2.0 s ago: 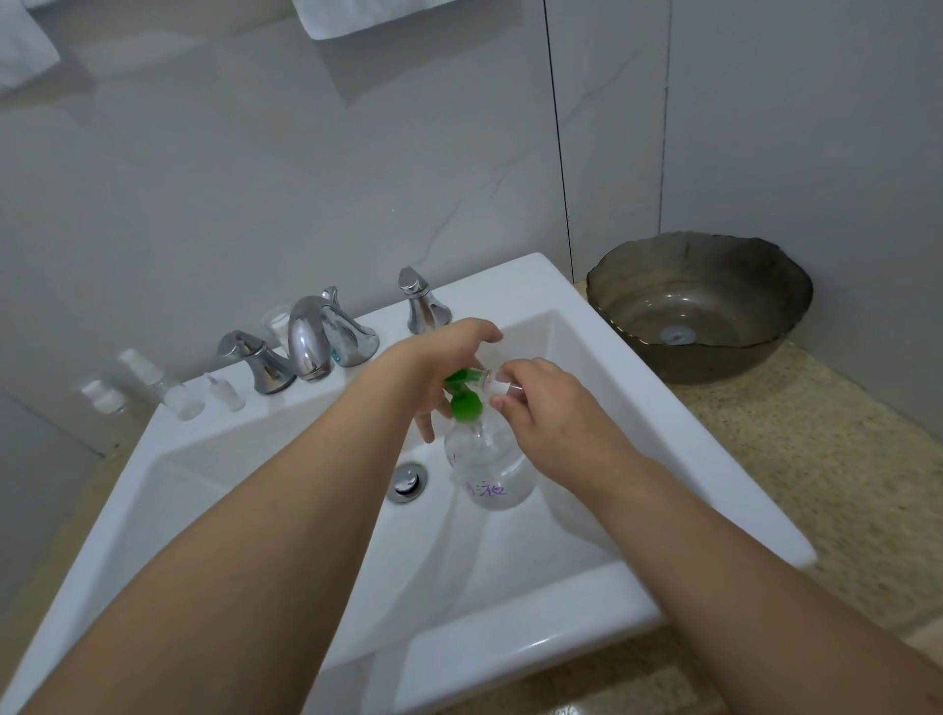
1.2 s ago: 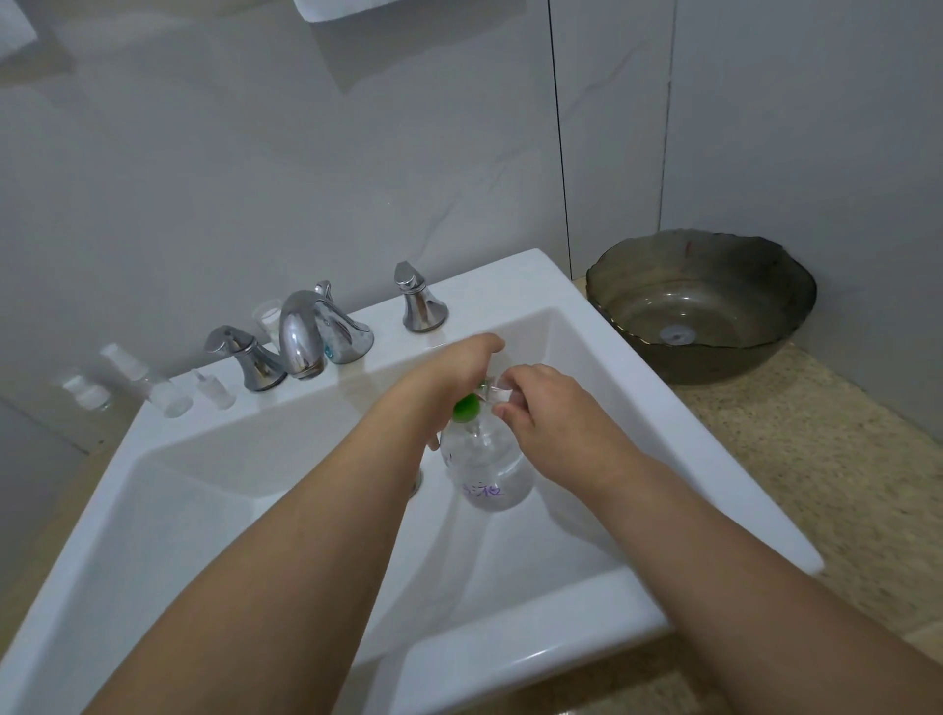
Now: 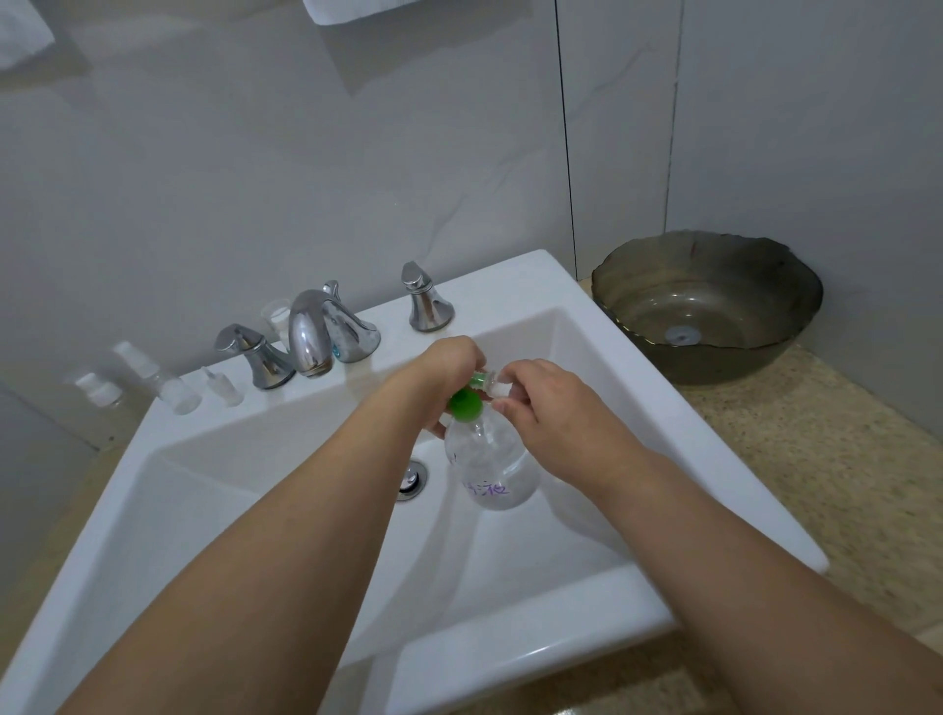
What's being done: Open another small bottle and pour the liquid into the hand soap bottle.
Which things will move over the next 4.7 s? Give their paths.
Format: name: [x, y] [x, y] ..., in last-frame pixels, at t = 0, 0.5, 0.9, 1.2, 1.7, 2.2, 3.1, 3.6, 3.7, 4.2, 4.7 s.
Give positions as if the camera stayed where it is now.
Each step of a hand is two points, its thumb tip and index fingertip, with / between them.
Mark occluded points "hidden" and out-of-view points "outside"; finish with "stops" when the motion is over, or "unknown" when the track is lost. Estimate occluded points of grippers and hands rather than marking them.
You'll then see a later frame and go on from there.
left hand: [479, 369]/[493, 383] [490, 350]/[499, 376] [483, 368]/[493, 382] [487, 367]/[494, 382] [487, 335]/[498, 374] [486, 358]/[490, 389] [485, 363]/[490, 395] [478, 354]/[481, 397] [480, 343]/[475, 394] [483, 351]/[485, 390] [481, 341]/[480, 394]

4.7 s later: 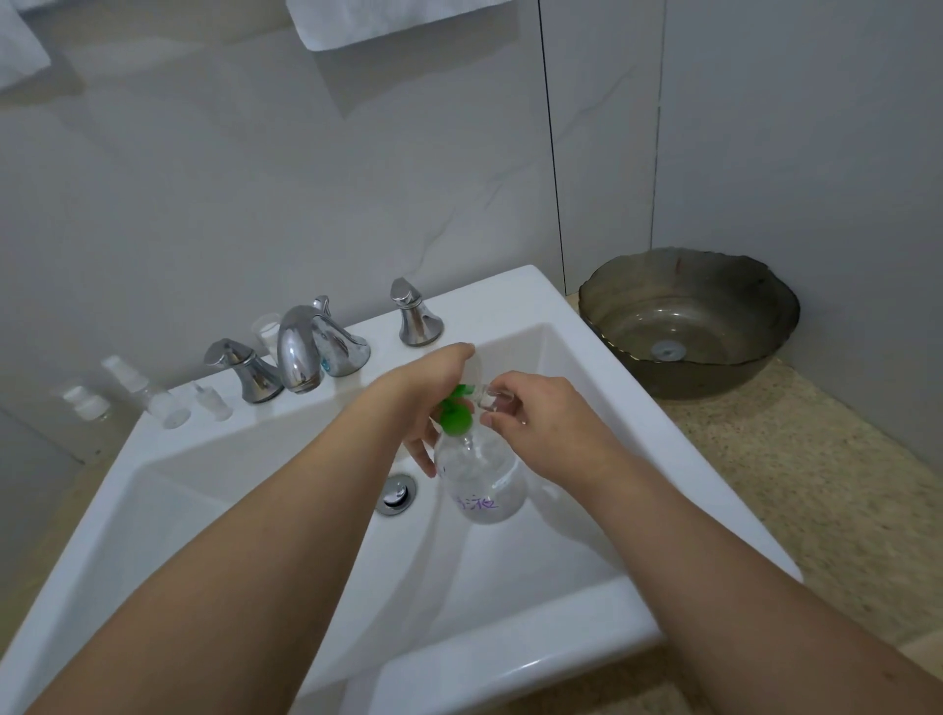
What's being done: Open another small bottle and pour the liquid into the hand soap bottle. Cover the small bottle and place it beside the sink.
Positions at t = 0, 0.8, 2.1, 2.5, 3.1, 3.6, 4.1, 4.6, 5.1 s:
small clear bottle: [500, 404] [499, 406] [499, 406] [496, 402] [498, 406] [494, 403] [497, 407] [533, 389] [419, 437]
left hand: [470, 355]/[469, 407] [464, 378]/[472, 408] [465, 376]/[473, 408] [474, 356]/[467, 406] [467, 379]/[474, 412] [473, 366]/[472, 409] [475, 365]/[476, 408] [409, 339]/[453, 386] [290, 409]/[336, 451]
right hand: [480, 409]/[484, 391] [484, 414]/[488, 398] [483, 412]/[489, 400] [479, 407]/[488, 397] [486, 416]/[494, 406] [481, 412]/[487, 401] [487, 417]/[495, 407] [519, 397]/[529, 397] [401, 450]/[410, 443]

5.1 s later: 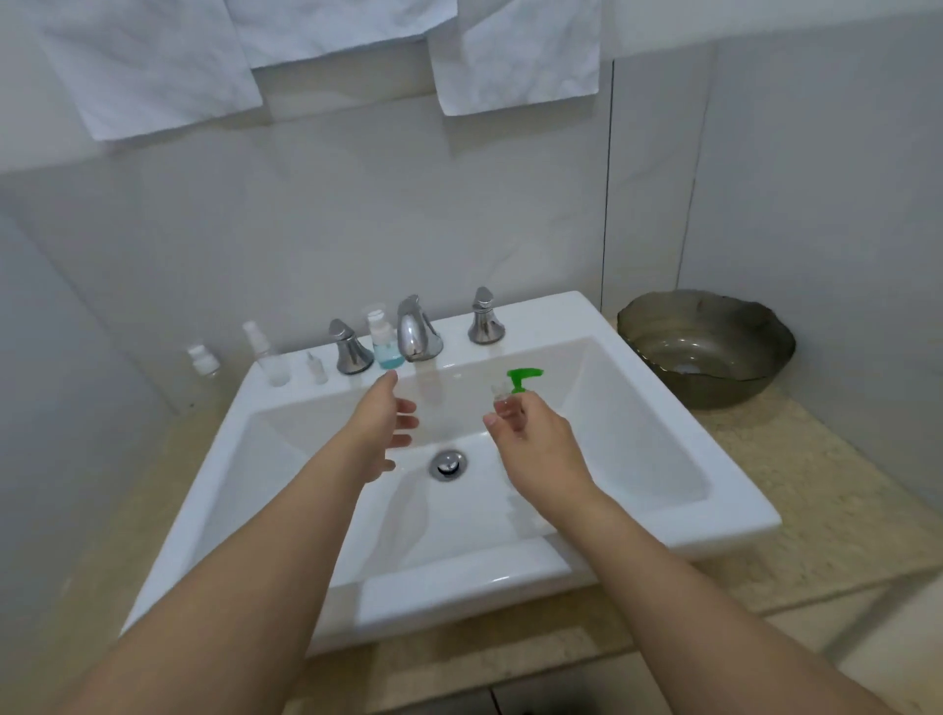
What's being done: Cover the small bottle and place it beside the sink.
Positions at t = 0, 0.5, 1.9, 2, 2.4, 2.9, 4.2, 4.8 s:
small clear bottle: [505, 401] [382, 403] [376, 418] [374, 418] [370, 421] [366, 422] [347, 398] [316, 377]
white spray cap with tube: [317, 369] [317, 369] [329, 402] [336, 404] [347, 414] [346, 413] [325, 397] [285, 354]
left hand: [394, 376]/[422, 414] [316, 407]/[322, 412] [323, 395]/[325, 401] [335, 394]/[330, 401] [352, 398]/[342, 409] [347, 397]/[341, 405] [328, 380]/[321, 396] [297, 356]/[294, 361]
right hand: [492, 408]/[497, 405] [368, 405]/[373, 405] [364, 425]/[366, 423] [361, 425]/[364, 423] [359, 428]/[363, 424] [353, 429]/[363, 420] [352, 394]/[358, 393] [335, 411]/[356, 376]

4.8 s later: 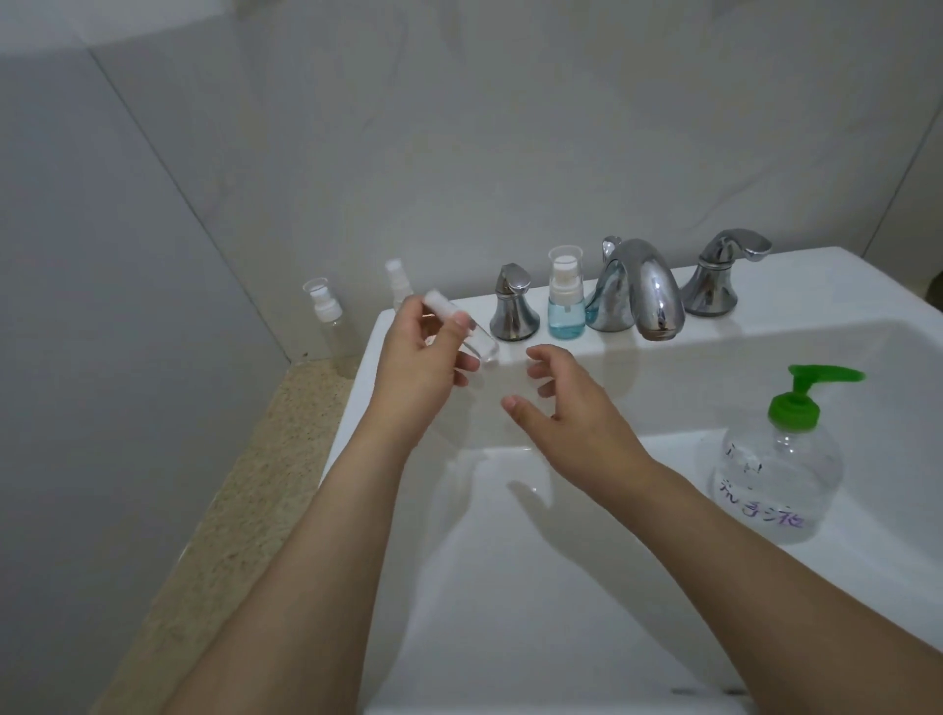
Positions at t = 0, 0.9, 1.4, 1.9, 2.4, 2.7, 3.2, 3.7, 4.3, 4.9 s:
small clear bottle: [480, 343] [465, 324] stops
white spray cap with tube: [443, 308] [457, 285] [457, 285] [457, 285] [457, 285] [457, 285] [457, 285] [457, 285] [457, 285] [411, 332]
small clear bottle: [405, 301] [405, 301] [415, 311] [472, 416] [528, 409] [527, 410] [530, 412] [535, 415] [538, 407] [529, 381]
white spray cap with tube: [398, 277] [398, 277] [398, 281] [434, 365] [482, 392] [488, 397] [485, 380] [488, 390] [480, 393] hidden
left hand: [459, 312]/[455, 319] [465, 331]/[449, 310] [418, 299]/[370, 268] [456, 364]/[440, 386] [485, 394]/[489, 398] [492, 355]/[474, 416] [499, 369]/[497, 381] [505, 374]/[489, 400] [486, 363]/[468, 413] [421, 340]/[422, 349]
right hand: [506, 394]/[528, 347] [495, 414]/[513, 348] [495, 416]/[511, 352] [492, 425]/[508, 373] [510, 423]/[515, 404] [514, 421]/[517, 402] [514, 420]/[520, 400] [516, 420]/[515, 392] [525, 419]/[525, 397] [501, 402]/[515, 391]

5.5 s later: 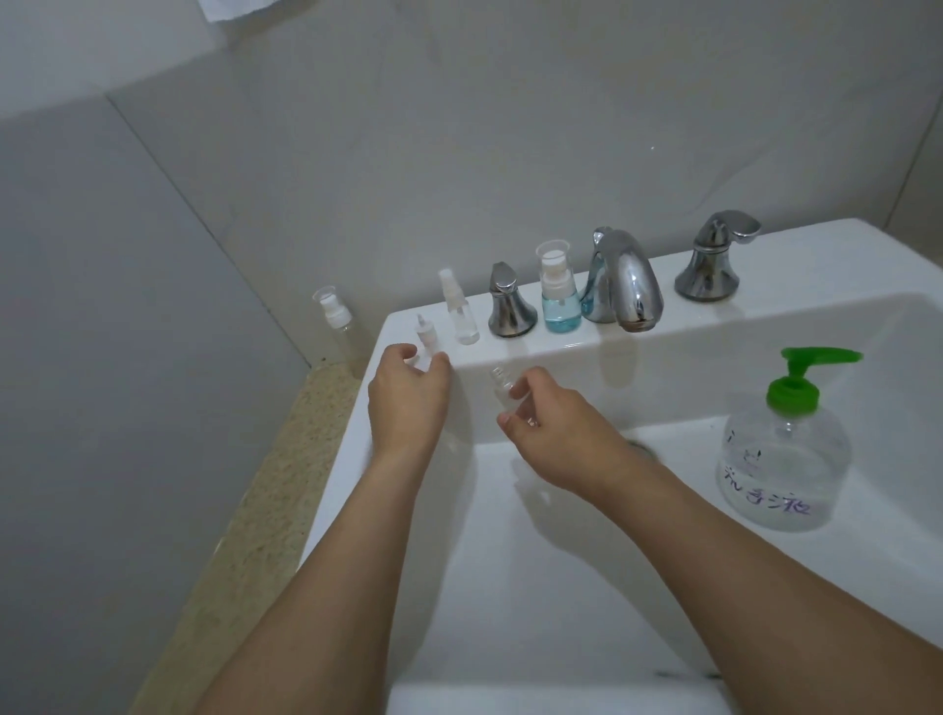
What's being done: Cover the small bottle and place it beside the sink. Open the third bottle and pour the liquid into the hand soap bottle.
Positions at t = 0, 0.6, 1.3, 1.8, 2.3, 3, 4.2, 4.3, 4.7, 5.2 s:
small clear bottle: [514, 397] [681, 434] [892, 389] [880, 385] [875, 394] [878, 382] [869, 380] [868, 379] [863, 390] [871, 380]
left hand: [438, 350]/[414, 344] [560, 402]/[562, 420] [781, 322]/[756, 372] [803, 340]/[796, 393] [759, 382]/[792, 400] [788, 329]/[769, 381] [818, 334]/[764, 385] [818, 341]/[753, 386] [783, 363]/[780, 391] [828, 320]/[771, 387]
right hand: [500, 407]/[511, 392] [682, 455]/[676, 430] [921, 405]/[904, 366] [903, 393]/[884, 361] [876, 407]/[889, 405] [878, 388]/[882, 386] [852, 383]/[844, 360] [853, 382]/[843, 363] [843, 402]/[872, 399] [858, 384]/[877, 384]

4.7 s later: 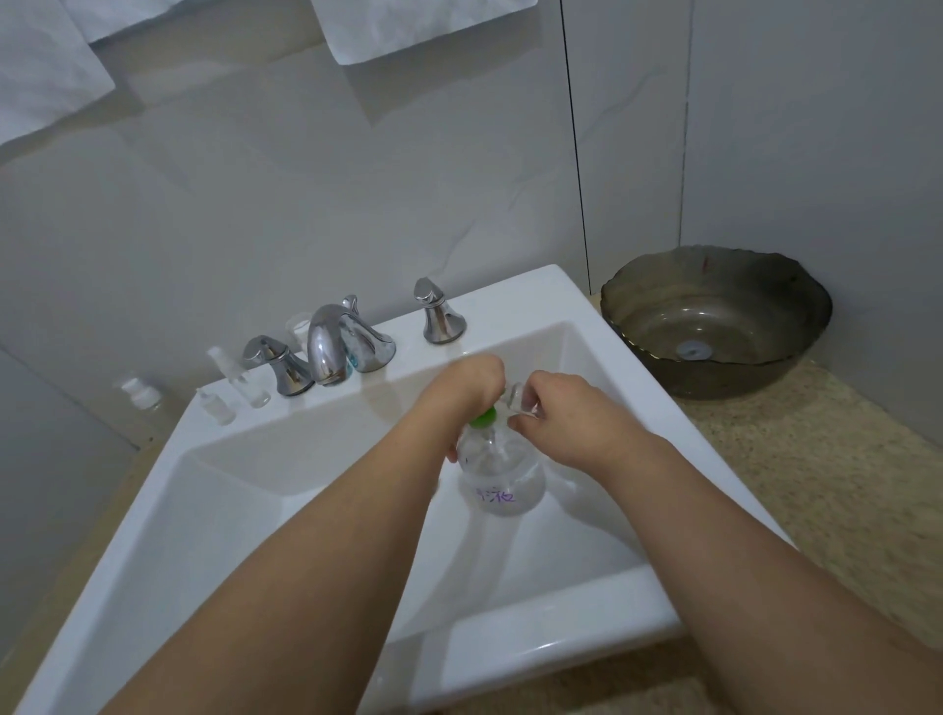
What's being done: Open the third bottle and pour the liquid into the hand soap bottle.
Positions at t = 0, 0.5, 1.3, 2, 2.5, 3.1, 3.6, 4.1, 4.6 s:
left hand: [475, 388]/[489, 408] [499, 351]/[486, 405] [479, 384]/[487, 406] [497, 349]/[494, 404] [479, 384]/[487, 403] [498, 364]/[490, 405] [479, 393]/[497, 412] [499, 363]/[493, 400] [483, 388]/[490, 410]

